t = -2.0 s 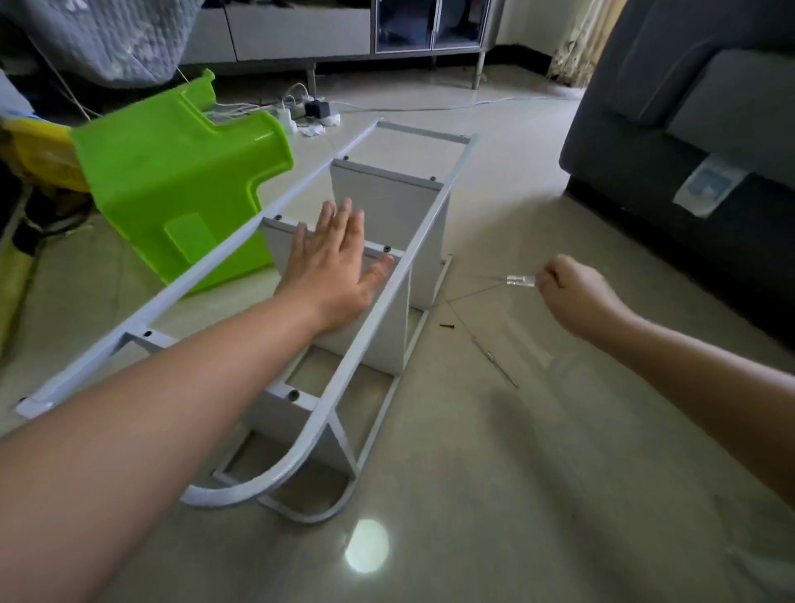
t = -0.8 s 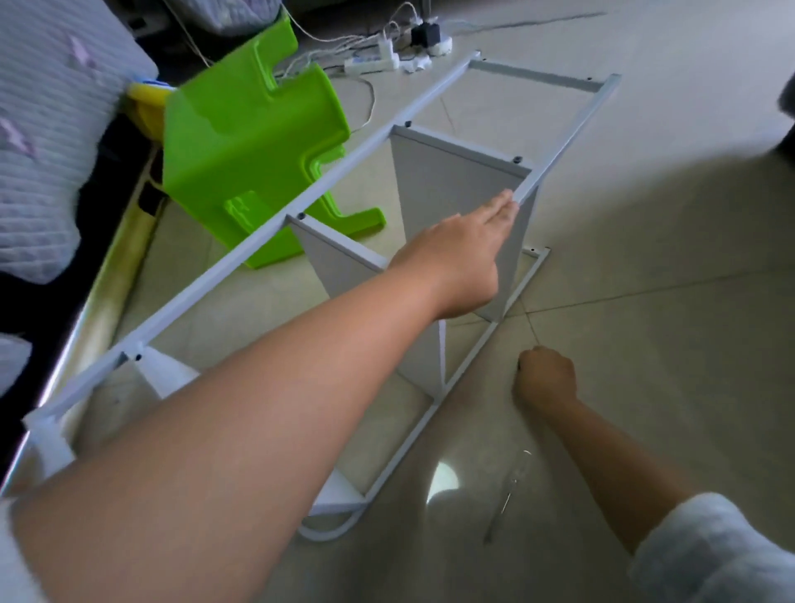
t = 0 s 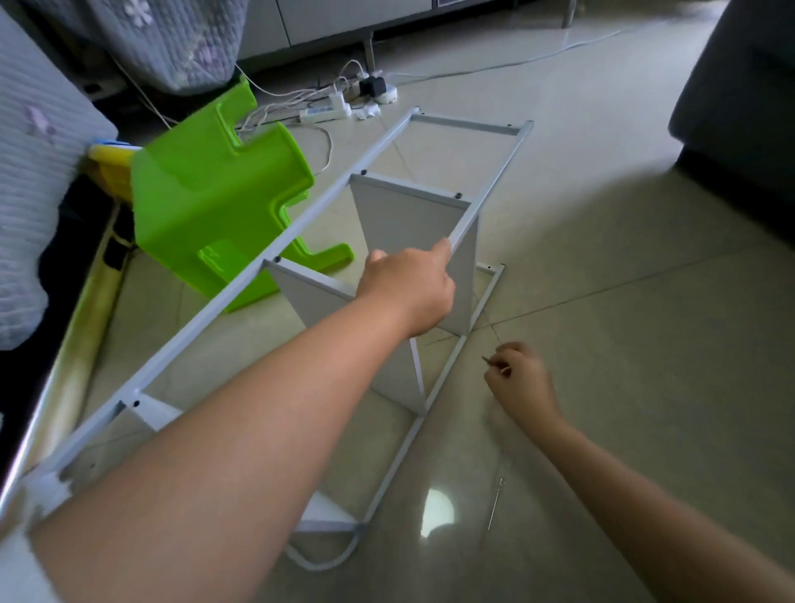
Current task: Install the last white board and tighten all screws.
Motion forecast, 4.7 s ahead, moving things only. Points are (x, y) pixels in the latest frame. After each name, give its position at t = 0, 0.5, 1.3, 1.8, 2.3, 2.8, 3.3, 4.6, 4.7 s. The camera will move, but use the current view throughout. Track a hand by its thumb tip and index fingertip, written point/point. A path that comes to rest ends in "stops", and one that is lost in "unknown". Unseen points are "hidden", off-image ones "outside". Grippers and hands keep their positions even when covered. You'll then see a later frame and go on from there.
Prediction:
white three-tier shelf: (354, 336) (348, 345) (346, 367) (344, 346) (344, 349) (338, 344) (338, 347) (317, 347) (332, 350)
small black screw: (488, 361) (385, 308) (119, 394) (142, 397) (141, 396) hidden hidden hidden (115, 411)
left hand: (437, 264)/(443, 240) (218, 335)/(220, 319) (90, 420)/(108, 391) (117, 395)/(135, 377) (112, 385)/(132, 364) (104, 386)/(133, 378) (99, 392)/(124, 374) (101, 423)/(132, 384) (246, 486)/(271, 385)
right hand: (495, 365)/(490, 359) (385, 304)/(379, 296) (106, 408)/(101, 411) (139, 383)/(126, 393) (108, 381)/(123, 377) (95, 386)/(118, 391) (111, 403)/(121, 383) (317, 352)/(335, 368) (389, 387)/(396, 377)

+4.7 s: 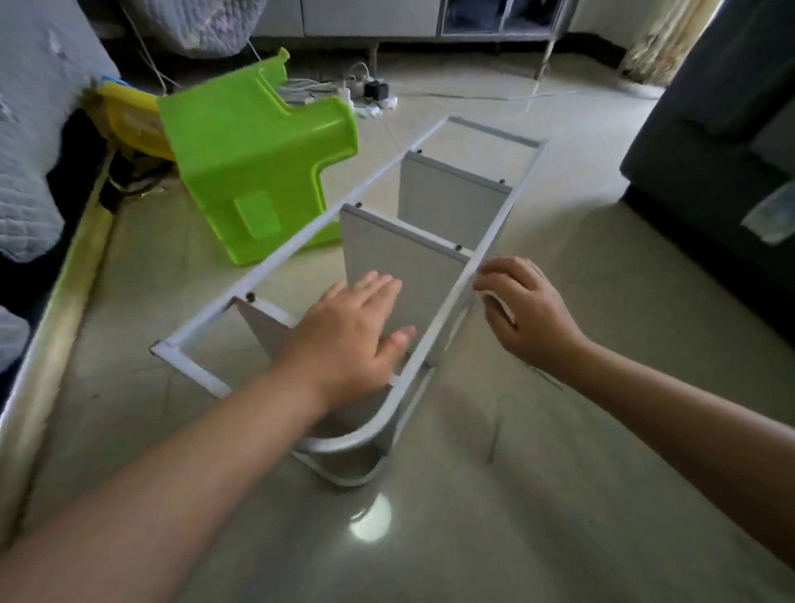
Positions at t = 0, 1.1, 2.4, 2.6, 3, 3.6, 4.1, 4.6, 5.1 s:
clear-handled screwdriver: (497, 431) (548, 301) (181, 248) (186, 242) (187, 227) (218, 228) (209, 234) (203, 227) (197, 223)
left hand: (419, 327)/(400, 280) (377, 267)/(352, 249) (215, 296)/(230, 260) (217, 293)/(232, 260) (223, 284)/(234, 260) (217, 291)/(231, 264) (238, 278)/(252, 284) (264, 275)/(269, 292) (259, 273)/(264, 295)
right hand: (487, 291)/(480, 292) (527, 256)/(531, 278) (237, 213)/(233, 202) (203, 206)/(220, 207) (226, 205)/(230, 204) (213, 182)/(254, 193) (215, 201)/(258, 206) (232, 201)/(252, 194) (260, 193)/(283, 201)

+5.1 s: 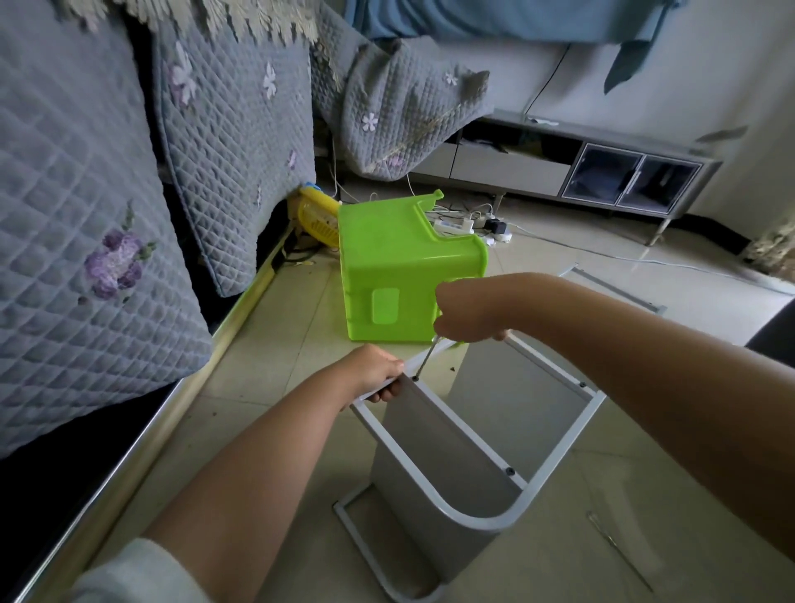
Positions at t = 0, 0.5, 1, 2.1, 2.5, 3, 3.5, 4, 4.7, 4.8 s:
clear-handled screwdriver: (435, 342) (438, 352) (566, 434) (567, 452) (569, 447) (639, 353) (630, 362) (624, 363) (630, 361) (630, 349)
left hand: (400, 364)/(403, 384) (395, 367)/(399, 389) (484, 432)/(485, 406) (478, 432)/(490, 404) (491, 432)/(490, 406) (551, 378)/(549, 348) (552, 377)/(559, 344) (551, 376)/(560, 344) (551, 376)/(562, 346) (548, 366)/(557, 335)
right hand: (441, 314)/(463, 328) (447, 312)/(443, 317) (586, 395)/(566, 393) (542, 405)/(607, 428) (560, 401)/(600, 427) (651, 324)/(647, 327) (633, 331)/(628, 335) (619, 333)/(633, 350) (629, 328)/(652, 353) (628, 316)/(652, 335)

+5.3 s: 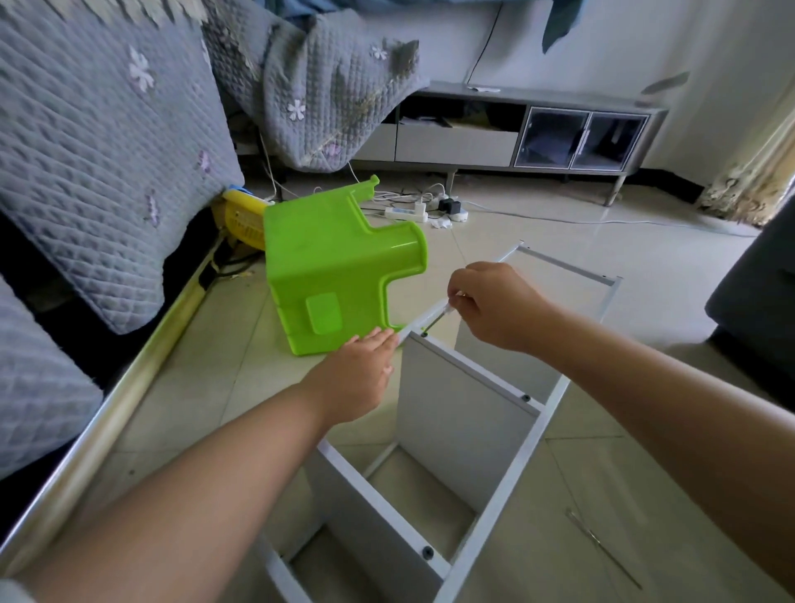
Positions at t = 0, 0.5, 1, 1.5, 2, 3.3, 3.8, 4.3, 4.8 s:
clear-handled screwdriver: (447, 308) (437, 307) (430, 305) (432, 298) (633, 281) (619, 289) (628, 282) (620, 287) (518, 255)
left hand: (388, 357)/(398, 320) (385, 358)/(393, 322) (385, 359)/(394, 322) (385, 361)/(394, 324) (483, 324)/(467, 291) (475, 322)/(455, 290) (479, 323)/(460, 289) (479, 320)/(462, 287) (473, 322)/(454, 288)
right hand: (453, 289)/(446, 291) (450, 285)/(442, 288) (429, 266)/(440, 273) (435, 260)/(440, 271) (630, 254)/(620, 262) (598, 265)/(609, 285) (606, 266)/(629, 278) (613, 269)/(607, 275) (522, 245)/(509, 245)

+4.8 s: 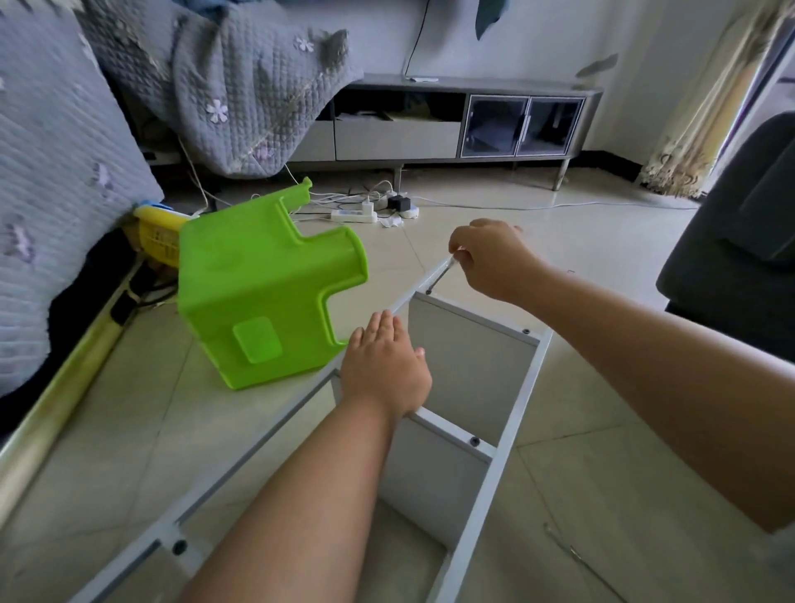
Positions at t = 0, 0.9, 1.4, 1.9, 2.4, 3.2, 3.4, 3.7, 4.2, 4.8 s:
white three-tier shelf: (416, 466) (416, 466) (416, 466) (416, 466) (416, 466) (407, 443) (397, 450) (386, 461) (421, 413) (444, 380)
clear-handled screwdriver: (450, 264) (435, 258) (540, 280) outside outside outside stops
left hand: (414, 341)/(391, 302) (413, 341)/(390, 304) (437, 345)/(422, 304) (532, 496)/(531, 411) (474, 562)/(451, 452) (148, 458)/(189, 475) outside outside outside outside
right hand: (461, 246)/(447, 247) (433, 226)/(439, 236) (571, 266)/(556, 273) outside outside outside outside outside outside (368, 551)/(439, 536)

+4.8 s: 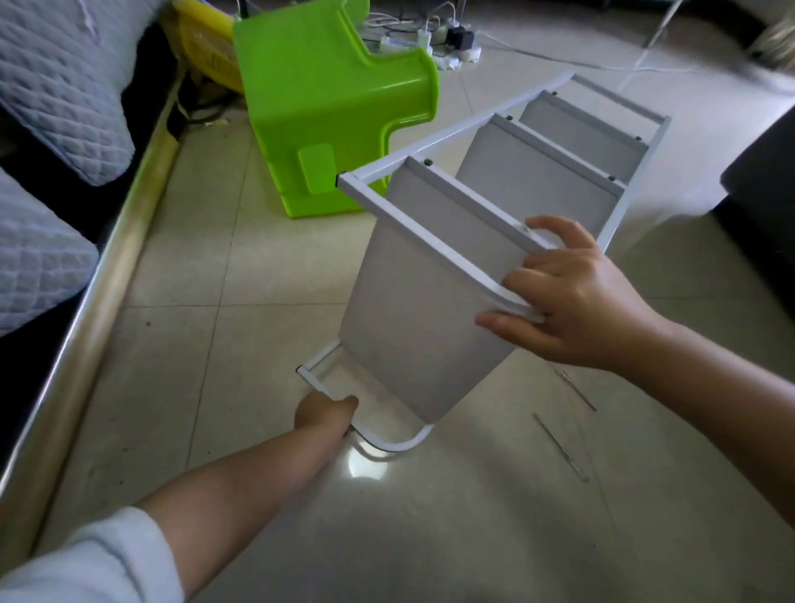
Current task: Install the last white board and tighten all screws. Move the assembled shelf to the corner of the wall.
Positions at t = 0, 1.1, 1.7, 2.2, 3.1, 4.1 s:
white three-tier shelf: (515, 211) outside outside outside outside outside
left hand: (348, 401)/(347, 417) outside outside outside outside outside
right hand: (477, 287)/(517, 298) outside outside outside outside outside

